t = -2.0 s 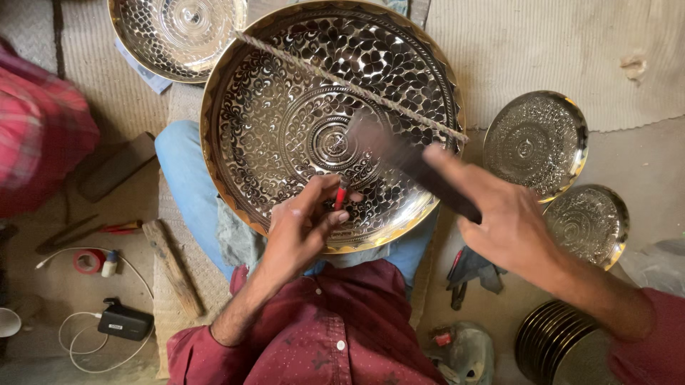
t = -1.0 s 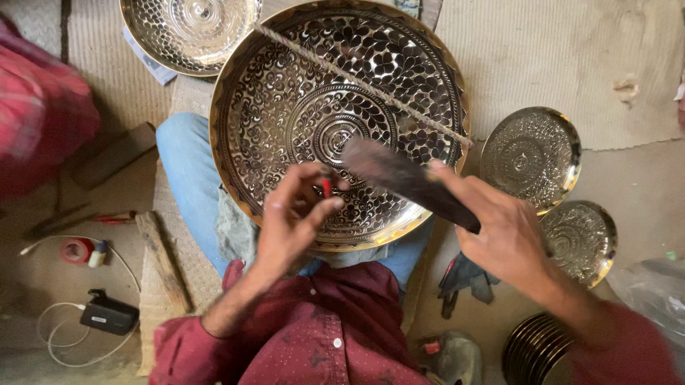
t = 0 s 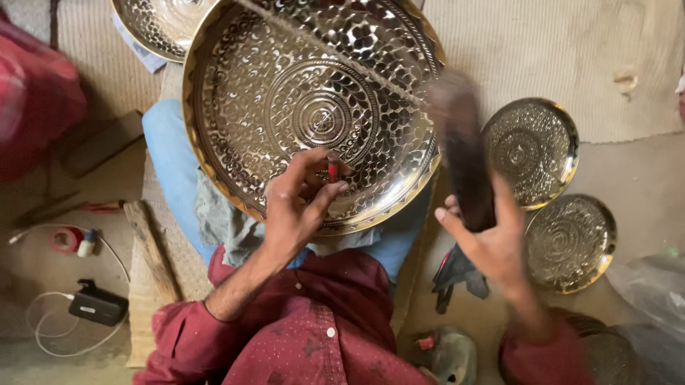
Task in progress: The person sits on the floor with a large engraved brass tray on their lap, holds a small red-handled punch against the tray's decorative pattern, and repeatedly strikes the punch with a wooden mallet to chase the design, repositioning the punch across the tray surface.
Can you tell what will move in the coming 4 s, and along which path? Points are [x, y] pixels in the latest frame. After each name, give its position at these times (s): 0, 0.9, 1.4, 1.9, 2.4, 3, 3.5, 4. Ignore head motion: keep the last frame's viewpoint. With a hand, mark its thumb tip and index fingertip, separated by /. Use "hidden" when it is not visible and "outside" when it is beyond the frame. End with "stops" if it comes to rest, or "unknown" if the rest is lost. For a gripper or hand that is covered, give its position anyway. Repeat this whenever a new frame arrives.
small red-handled punch: [333, 170] [326, 185] [330, 184] [336, 182] [337, 182] [332, 180] [330, 178] [325, 178]
dark wooden mallet: [462, 155] [380, 150] [397, 169] [397, 157] [406, 166] [401, 162] [484, 93] [388, 157]
left hand: [341, 182]/[334, 155] [328, 196]/[324, 169] [335, 195]/[333, 170] [336, 193]/[338, 166] [337, 192]/[340, 166] [340, 186]/[340, 169] [335, 188]/[330, 163] [331, 186]/[324, 161]
right hand: [441, 212]/[471, 167] [436, 187]/[406, 129] [458, 173]/[399, 145] [449, 182]/[416, 127] [463, 177]/[406, 144] [445, 168]/[402, 141] [446, 164]/[457, 114] [449, 170]/[403, 135]

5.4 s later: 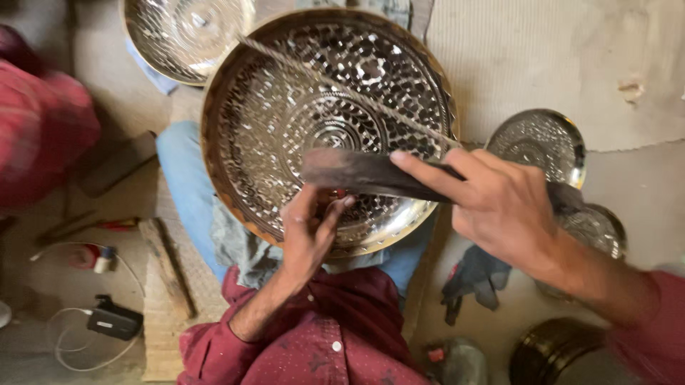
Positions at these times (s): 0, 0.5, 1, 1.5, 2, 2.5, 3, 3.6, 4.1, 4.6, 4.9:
small red-handled punch: [338, 194] [328, 192] [354, 193] [357, 196] [349, 196] [350, 195] [350, 193] [355, 194] [295, 172] [367, 170] [370, 177]
dark wooden mallet: [407, 178] [408, 159] [437, 139] [422, 159] [422, 160] [408, 171] [414, 143] [425, 135] [522, 213] [500, 218] [559, 179]
left hand: [346, 200]/[341, 187] [345, 200]/[327, 172] [359, 208]/[353, 178] [359, 208]/[357, 180] [358, 203]/[348, 176] [356, 204]/[346, 178] [357, 203]/[349, 177] [360, 202]/[355, 178] [310, 182]/[294, 155] [370, 178]/[372, 151] [367, 189]/[375, 160]
right hand: [465, 178]/[401, 153] [460, 179]/[434, 134] [462, 183]/[478, 115] [467, 191]/[431, 145] [465, 180]/[428, 144] [473, 186]/[424, 147] [474, 184]/[423, 147] [465, 182]/[453, 114] [444, 218]/[470, 206] [437, 245]/[467, 226] [478, 234]/[544, 208]

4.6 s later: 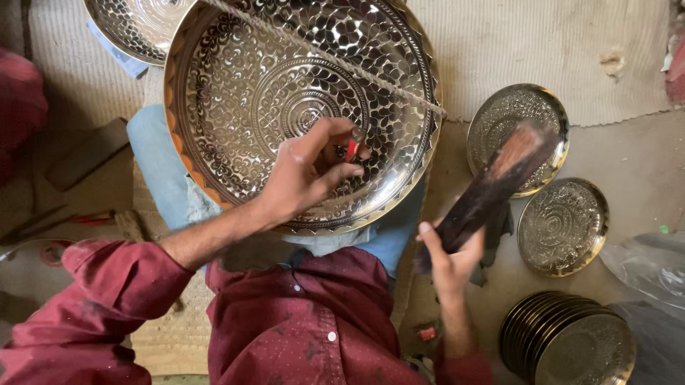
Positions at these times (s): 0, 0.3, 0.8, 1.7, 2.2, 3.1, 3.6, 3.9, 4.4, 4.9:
small red-handled punch: [352, 150] [356, 158] [357, 160] [361, 155] [366, 154] [368, 157] [364, 126] [401, 155] [400, 178] [400, 177]
dark wooden mallet: [487, 196] [544, 152] [418, 142] [418, 135] [475, 100] [421, 144] [513, 169] [469, 204] [542, 232] [478, 201]
left hand: [356, 158]/[357, 130] [353, 170]/[361, 140] [354, 172]/[356, 140] [365, 165]/[370, 140] [363, 166]/[370, 137] [364, 170]/[371, 143] [366, 146]/[374, 109] [399, 178]/[427, 138] [384, 186]/[427, 172] [386, 187]/[426, 172]
right hand: [426, 226]/[455, 206] [466, 212]/[529, 183] [462, 188]/[462, 148] [464, 176]/[465, 112] [466, 167]/[474, 106] [472, 173]/[466, 108] [445, 196]/[491, 167] [413, 226]/[448, 209] [461, 238]/[540, 235] [453, 230]/[489, 199]

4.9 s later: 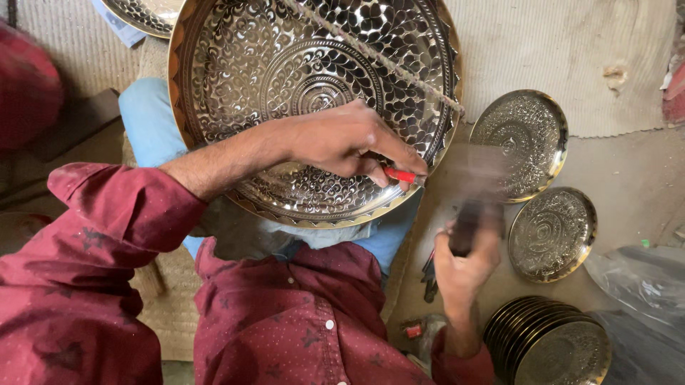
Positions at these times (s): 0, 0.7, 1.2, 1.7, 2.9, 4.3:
small red-handled punch: [400, 174] [402, 175] [405, 175] [407, 174] [397, 148] [404, 144]
dark wooden mallet: [473, 203] [467, 197] [528, 200] [466, 197] [568, 174] [524, 150]
left hand: [385, 184]/[427, 171] [389, 186]/[432, 173] [389, 183]/[431, 172] [394, 183]/[431, 168] [386, 160]/[415, 131] [395, 155]/[427, 125]
right hand: [445, 231]/[484, 202] [458, 232]/[493, 204] [458, 228]/[519, 190] [472, 226]/[495, 200] [493, 203]/[593, 186] [467, 196]/[518, 145]

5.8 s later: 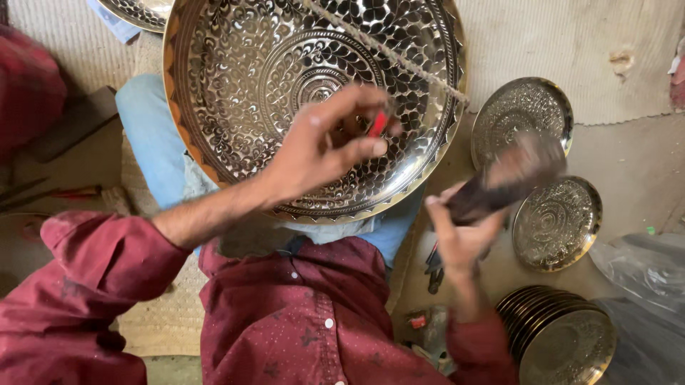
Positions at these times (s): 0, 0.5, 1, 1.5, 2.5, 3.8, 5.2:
small red-handled punch: [379, 123] [391, 190] [400, 189] [403, 188] [403, 188] [377, 162] [354, 182]
dark wooden mallet: [503, 182] [515, 225] [515, 223] [480, 208] [511, 203] [463, 206] [412, 182]
left hand: [383, 145]/[390, 109] [386, 208]/[414, 180] [389, 206]/[425, 178] [393, 206]/[426, 175] [391, 206]/[425, 176] [374, 184]/[384, 141] [345, 195]/[369, 168]
right hand: [433, 197]/[484, 174] [439, 243]/[488, 217] [470, 247]/[538, 222] [473, 242]/[507, 208] [483, 241]/[533, 192] [405, 199]/[437, 193] [447, 223]/[450, 170]

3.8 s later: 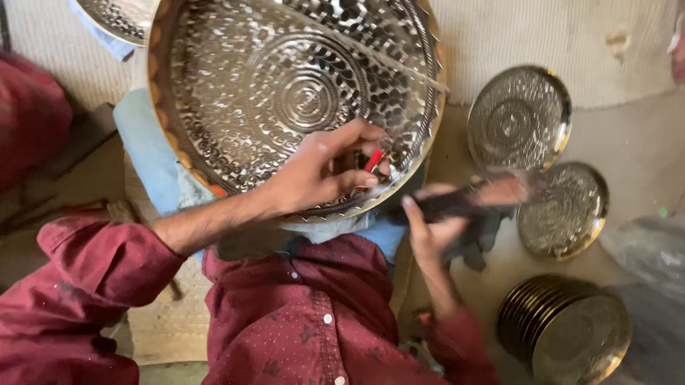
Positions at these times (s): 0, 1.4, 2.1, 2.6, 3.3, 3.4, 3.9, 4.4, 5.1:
small red-handled punch: [375, 159] [353, 181] [356, 184] [357, 185] [355, 177] [358, 179] [277, 111] [335, 164] [340, 171]
dark wooden mallet: [466, 199] [411, 178] [454, 163] [425, 184] [413, 173] [453, 152] [474, 205] [440, 166] [416, 141]
left hand: [373, 181]/[381, 138] [345, 194]/[366, 165] [350, 199]/[368, 167] [351, 199]/[375, 171] [347, 192]/[368, 164] [348, 189]/[372, 160] [288, 128]/[277, 91] [336, 182]/[345, 148] [335, 182]/[355, 152]
right hand: [407, 195]/[439, 187] [449, 217]/[448, 163] [458, 218]/[473, 159] [466, 213]/[459, 165] [459, 210]/[463, 163] [450, 208]/[467, 151] [402, 201]/[434, 191] [405, 212]/[439, 183] [436, 189]/[469, 139]

